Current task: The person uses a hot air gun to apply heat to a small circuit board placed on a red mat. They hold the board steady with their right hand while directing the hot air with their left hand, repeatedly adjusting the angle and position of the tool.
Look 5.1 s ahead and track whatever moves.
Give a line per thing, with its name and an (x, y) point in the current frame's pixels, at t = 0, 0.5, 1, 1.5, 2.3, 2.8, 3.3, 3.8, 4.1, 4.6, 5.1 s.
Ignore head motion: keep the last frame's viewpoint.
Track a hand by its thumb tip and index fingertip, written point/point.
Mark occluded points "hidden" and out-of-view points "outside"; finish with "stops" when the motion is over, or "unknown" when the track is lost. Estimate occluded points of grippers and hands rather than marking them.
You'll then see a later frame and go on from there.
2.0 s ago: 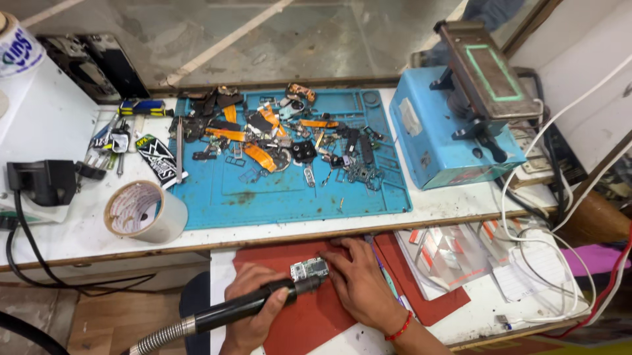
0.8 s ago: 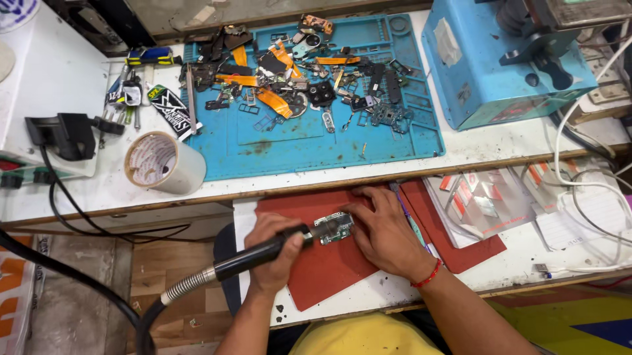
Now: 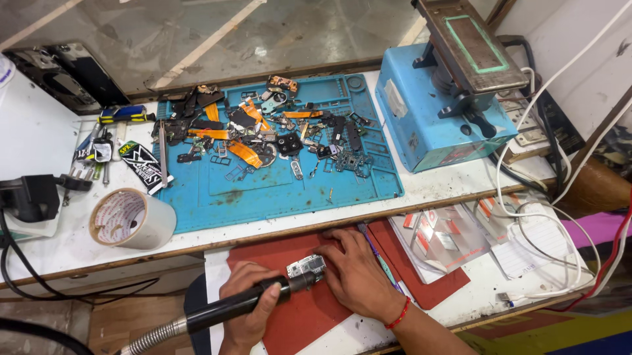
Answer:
left hand: (280, 284)/(278, 275) (277, 283)/(276, 273) (281, 289)/(278, 278) (271, 282)/(271, 270) (263, 283)/(261, 273) (269, 284)/(270, 277) (278, 289)/(275, 279) (274, 286)/(272, 275) (262, 273)/(259, 266) (268, 276)/(264, 270) (280, 287)/(276, 276)
right hand: (327, 271)/(319, 250) (327, 271)/(319, 249) (326, 274)/(318, 252) (327, 273)/(319, 251) (509, 198)/(599, 220) (325, 275)/(319, 255) (323, 276)/(315, 253) (323, 276)/(316, 252) (322, 274)/(317, 252) (323, 271)/(318, 250) (327, 268)/(317, 249)

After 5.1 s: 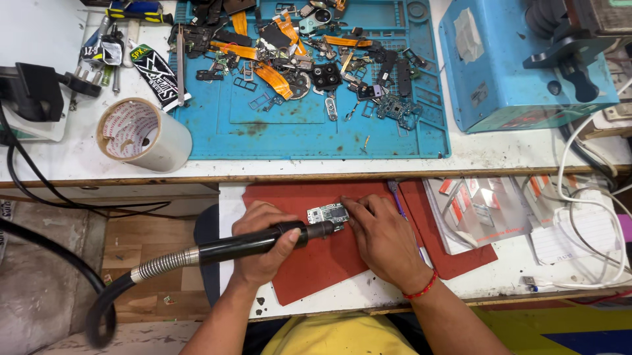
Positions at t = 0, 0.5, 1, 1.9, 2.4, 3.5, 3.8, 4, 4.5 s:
black hot air gun: (249, 245) (249, 244) (239, 240) (244, 240) (242, 238) (275, 225) (263, 218) (260, 236) (250, 234)
left hand: (300, 232)/(296, 219) (297, 231)/(294, 220) (283, 215)/(281, 206) (288, 216)/(286, 209) (285, 213)/(281, 202) (272, 216)/(271, 203) (274, 213)/(272, 203) (284, 220)/(283, 208) (295, 213)/(291, 203)
right hand: (350, 220)/(343, 199) (353, 218)/(351, 203) (355, 215)/(356, 198) (348, 223)/(345, 199) (349, 220)/(345, 196) (355, 218)/(348, 199) stops

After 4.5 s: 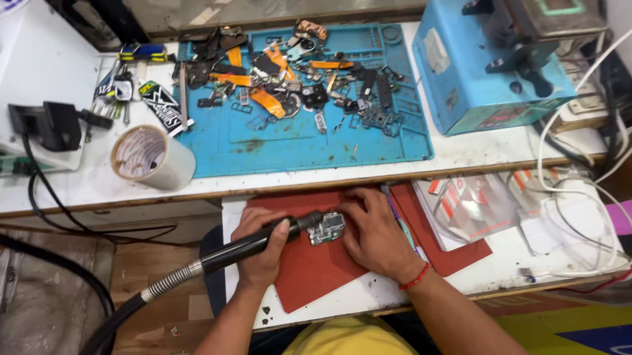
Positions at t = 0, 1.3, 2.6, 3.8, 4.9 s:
left hand: (287, 224)/(284, 216) (281, 223)/(280, 223) (297, 238)/(295, 229) (286, 222)/(281, 216) (296, 234)/(291, 225)

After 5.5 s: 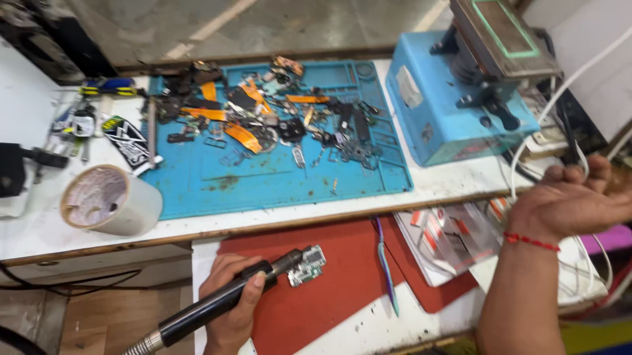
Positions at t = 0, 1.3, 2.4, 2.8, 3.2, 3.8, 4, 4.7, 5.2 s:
black hot air gun: (215, 303) (207, 304) (192, 302) (213, 300) (208, 299) (214, 307) (208, 302) (221, 301) (219, 303)
left hand: (262, 276)/(257, 261) (255, 276)/(252, 262) (230, 264)/(234, 254) (258, 270)/(257, 260) (252, 262)/(250, 253) (263, 276)/(260, 266) (256, 270)/(254, 262) (272, 275)/(267, 264) (273, 276)/(269, 266)
right hand: outside/(625, 172) (323, 270)/(302, 247) (329, 291)/(331, 286) (325, 264)/(313, 243) (324, 263)/(313, 238) stops

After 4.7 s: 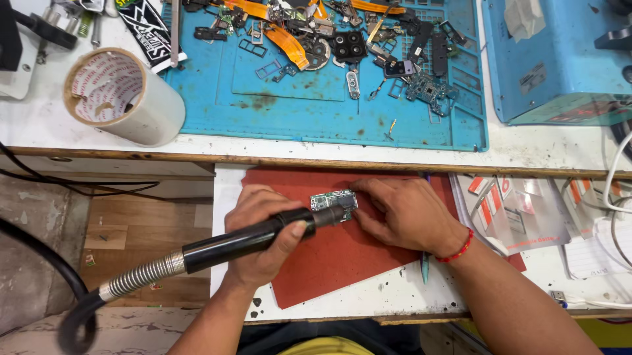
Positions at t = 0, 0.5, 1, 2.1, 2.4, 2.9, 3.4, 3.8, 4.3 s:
black hot air gun: (245, 241) (243, 242) (244, 233) (246, 243) (232, 236) (232, 234) (250, 238) (235, 235) (241, 237)
left hand: (305, 224)/(298, 209) (305, 224)/(301, 211) (299, 208)/(291, 196) (308, 228)/(300, 209) (288, 205)/(282, 193) (289, 205)/(282, 193) (311, 218)/(299, 199) (290, 202)/(281, 187) (303, 216)/(292, 199)

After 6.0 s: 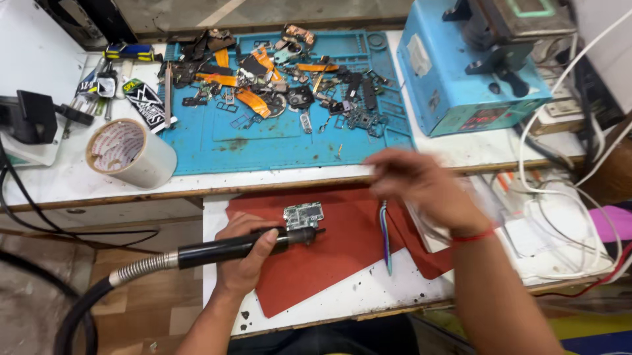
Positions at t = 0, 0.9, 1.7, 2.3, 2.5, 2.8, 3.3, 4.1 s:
right hand: (400, 177)/(390, 159) (324, 225)/(317, 203) (323, 228)/(319, 204) (321, 226)/(314, 204) (322, 225)/(315, 203) (325, 228)/(319, 208) stops

